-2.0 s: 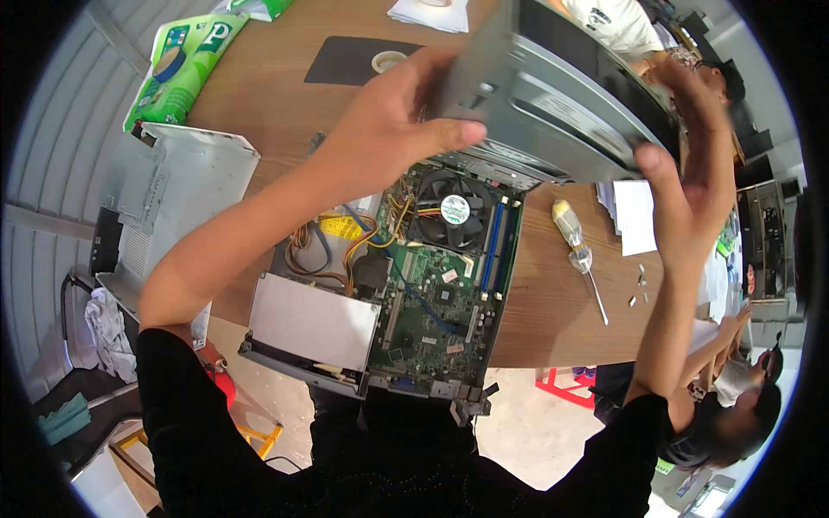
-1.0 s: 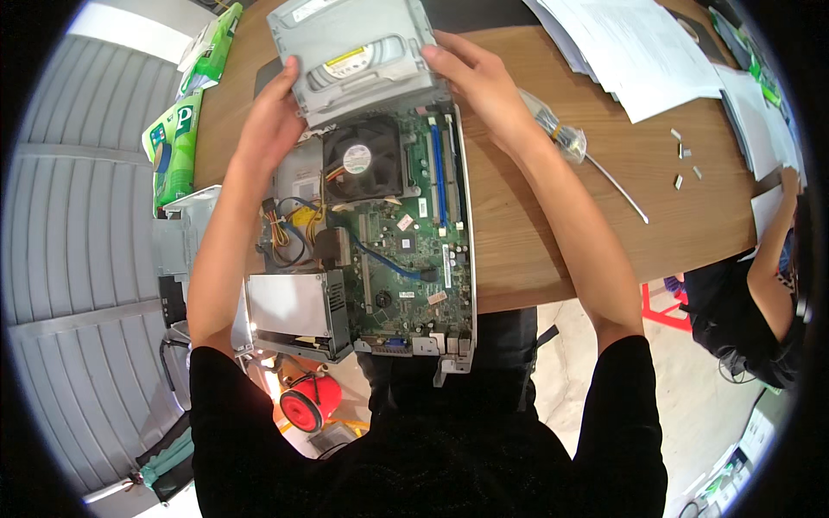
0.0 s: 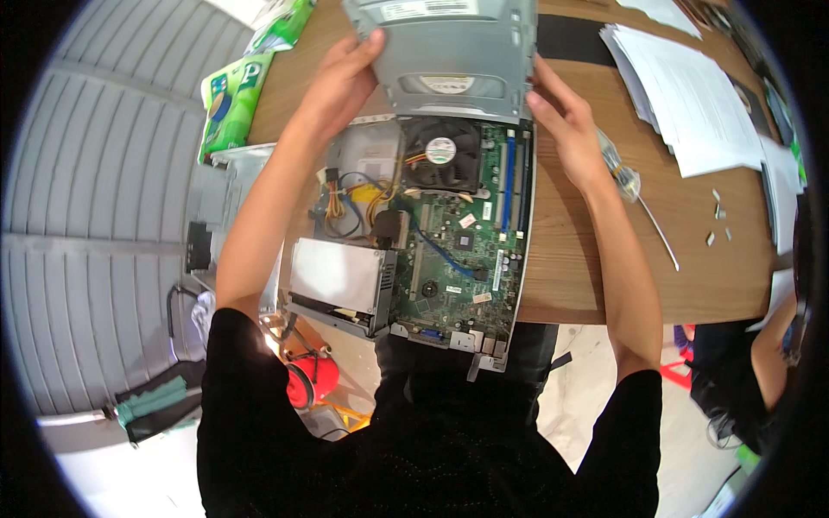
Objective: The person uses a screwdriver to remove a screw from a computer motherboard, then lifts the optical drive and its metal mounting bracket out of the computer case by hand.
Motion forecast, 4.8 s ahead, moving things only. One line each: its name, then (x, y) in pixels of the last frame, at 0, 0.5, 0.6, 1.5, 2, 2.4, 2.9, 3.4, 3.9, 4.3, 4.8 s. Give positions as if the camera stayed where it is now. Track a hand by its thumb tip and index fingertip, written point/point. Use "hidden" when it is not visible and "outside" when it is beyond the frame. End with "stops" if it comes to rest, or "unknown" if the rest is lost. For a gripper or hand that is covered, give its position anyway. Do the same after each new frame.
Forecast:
optical drive in metal bracket: (447, 49) (310, 96) (314, 106) (347, 107) (360, 104) (362, 105) (365, 101) (378, 95) (362, 117) (324, 153) (321, 195)
open computer case with motherboard: (408, 233) (408, 233) (408, 233) (408, 233) (408, 233) (408, 233) (408, 233) (408, 233) (432, 223) (445, 200) (461, 202)
left hand: (370, 29)/(397, 25) (241, 87)/(277, 69) (247, 99)/(284, 84) (293, 105)/(316, 89) (307, 97)/(332, 85) (315, 107)/(324, 76) (330, 112)/(327, 77) (359, 143)/(355, 111) (348, 170)/(333, 137) (339, 203)/(312, 187) (357, 249)/(327, 236)
right hand: (527, 97)/(528, 55) (398, 106)/(381, 77) (399, 103)/(380, 83) (406, 85)/(407, 68) (413, 89)/(417, 69) (428, 104)/(436, 83) (437, 102)/(440, 91) (452, 95)/(458, 77) (434, 81)/(443, 79) (469, 179)/(460, 126) (521, 281)/(562, 229)

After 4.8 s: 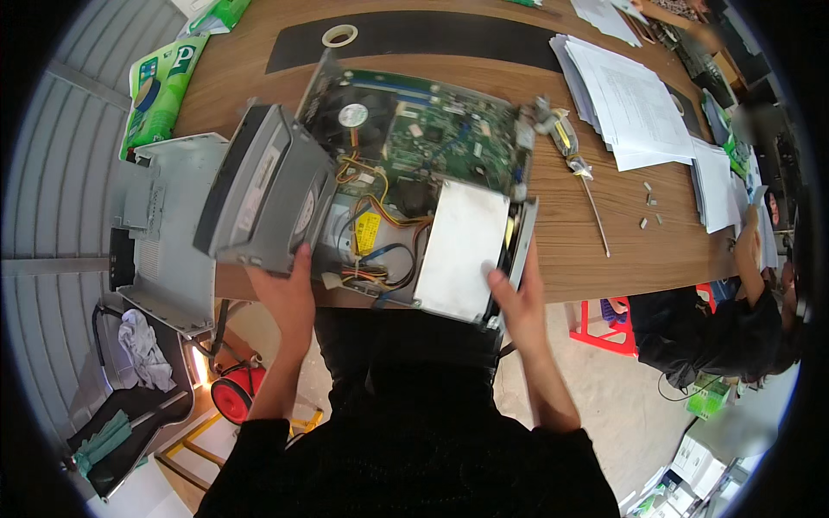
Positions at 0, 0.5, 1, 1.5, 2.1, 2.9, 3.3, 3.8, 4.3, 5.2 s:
optical drive in metal bracket: (266, 188) (349, 167) (356, 167) (414, 139) (437, 213) (425, 155) (483, 160) (467, 307) (486, 289) (471, 298)
open computer case with motherboard: (414, 194) (419, 149) (408, 142) stops
left hand: (307, 247)/(272, 234) (399, 247)/(346, 235) (354, 272)/(336, 249) (281, 256)/(269, 237) (283, 270)/(283, 251) (285, 277)/(281, 265) (295, 281)/(308, 269) (367, 343)/(424, 281) (407, 328)/(427, 280) (397, 337)/(405, 280)
right hand: (488, 269)/(520, 219) (543, 138)/(567, 110) (356, 231)/(401, 186) (476, 184)/(520, 117) (507, 277)/(502, 154) (455, 206)/(465, 83) (540, 232)/(558, 126) (542, 352)/(538, 364) (532, 292)/(565, 267) (511, 288)/(520, 272)

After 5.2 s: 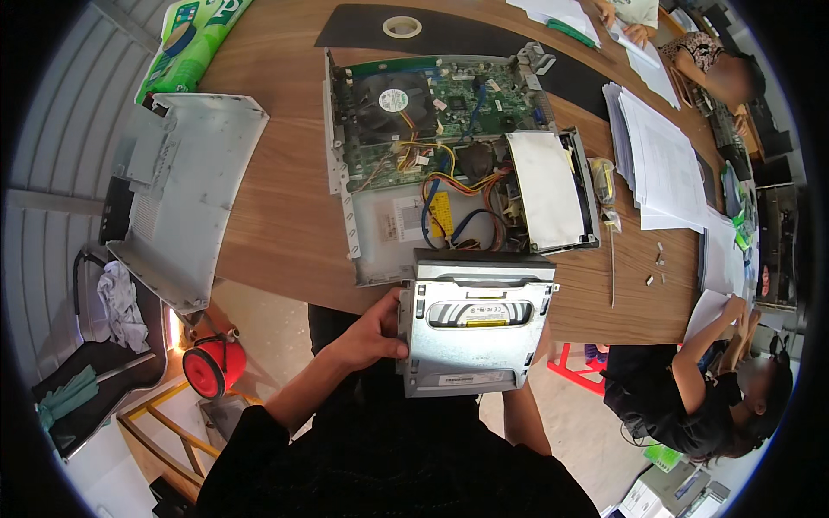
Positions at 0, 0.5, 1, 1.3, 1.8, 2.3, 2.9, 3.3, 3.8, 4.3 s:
optical drive in metal bracket: (477, 321) (471, 331) (491, 372) (509, 383) (500, 382) (499, 374) (492, 380) (510, 357) (492, 365) (502, 379)
open computer case with motherboard: (453, 158) (453, 158) (453, 158) (453, 158) (454, 162) (539, 143) (442, 90) (430, 91) (502, 114) (502, 114)
left hand: (409, 354)/(420, 294) (398, 360)/(416, 297) (448, 404)/(485, 352) (509, 209)/(597, 217) (496, 186)/(567, 218) (585, 74)/(719, 85) outside outside (394, 10)/outside (395, 445)/(413, 330)
right hand: (512, 315)/(522, 301) (512, 344)/(531, 310) (533, 389)/(512, 345) (542, 397)/(522, 358) (527, 407)/(520, 367) (527, 397)/(518, 358) (522, 404)/(517, 361) (535, 391)/(534, 347) (519, 392)/(521, 347) (484, 409)/(532, 345)

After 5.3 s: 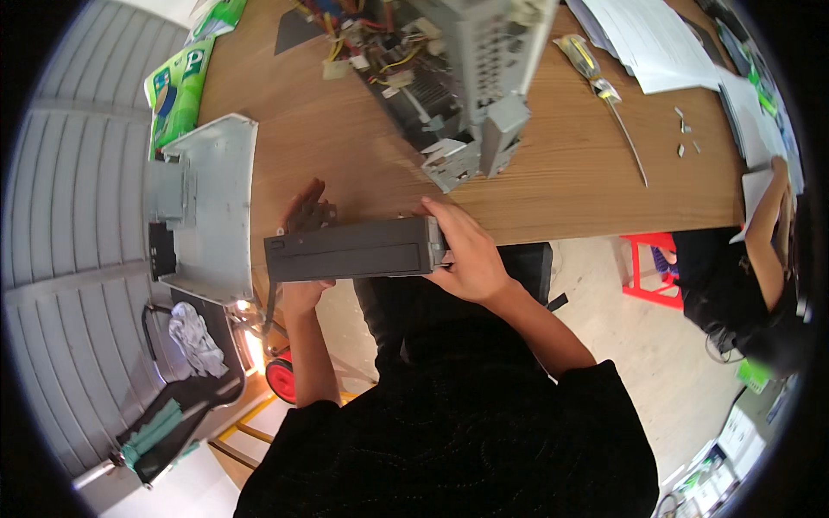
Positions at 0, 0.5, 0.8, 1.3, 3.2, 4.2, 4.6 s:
optical drive in metal bracket: (356, 247) (385, 258) (372, 252) (331, 250) (442, 230) (369, 221) (359, 224)
left hand: (334, 286)/(299, 190) (333, 264)/(305, 201) (319, 247)/(301, 198) (248, 258)/(270, 199) (371, 265)/(320, 199) (316, 258)/(314, 192) (315, 258)/(316, 204)
right hand: (418, 269)/(424, 200) (426, 269)/(441, 204) (424, 266)/(438, 198) (400, 306)/(410, 229) (509, 253)/(510, 221) (443, 262)/(462, 212) (429, 263)/(451, 211)

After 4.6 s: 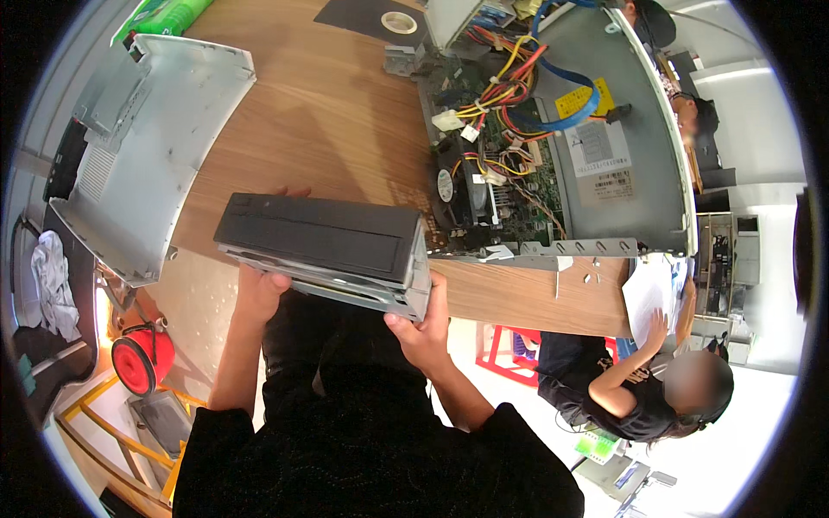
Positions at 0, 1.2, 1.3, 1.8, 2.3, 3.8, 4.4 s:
optical drive in metal bracket: (326, 253) (372, 290) (386, 290) (444, 302) (405, 274) (329, 155) (333, 202)
left hand: (282, 277)/(277, 206) (283, 319)/(306, 248) (302, 346)/(314, 278) (340, 377)/(330, 228) (342, 325)/(340, 225) (390, 258)/(224, 85) (115, 192)/(228, 141)
right hand: (381, 314)/(411, 272) (376, 378)/(447, 306) (413, 375)/(460, 310) (513, 365)/(499, 293) (464, 333)/(499, 288) (404, 239)/(438, 152) (411, 265)/(475, 193)

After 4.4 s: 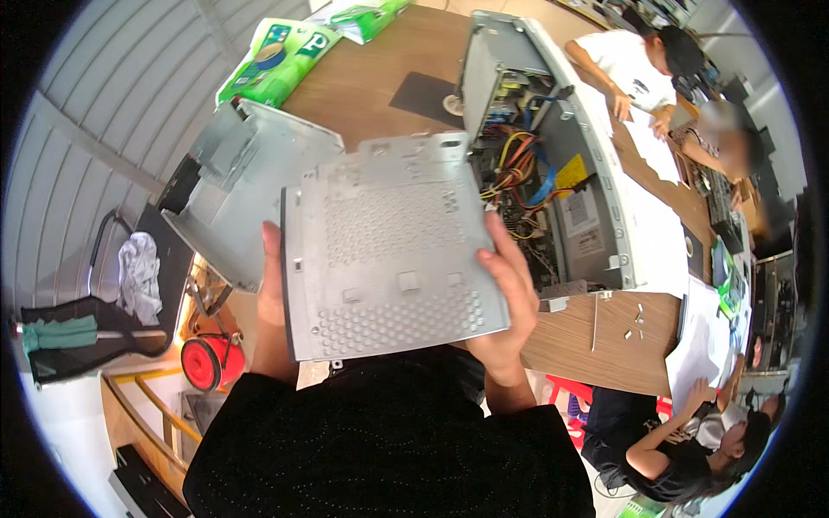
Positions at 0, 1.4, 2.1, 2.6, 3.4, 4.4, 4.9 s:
optical drive in metal bracket: (392, 253) (478, 251) (457, 237) (443, 243) (389, 266) (407, 234) (413, 229)
left hand: (254, 224)/(327, 203) (383, 351)/(397, 238) (398, 333)/(391, 231) (373, 336)/(378, 237) (358, 309)/(372, 254) (343, 287)/(377, 246) (344, 274)/(380, 243)
right hand: (439, 297)/(476, 251) (520, 322)/(515, 261) (518, 293)/(493, 247) (492, 304)/(488, 249) (404, 335)/(469, 256) (423, 303)/(472, 235) (466, 280)/(482, 229)

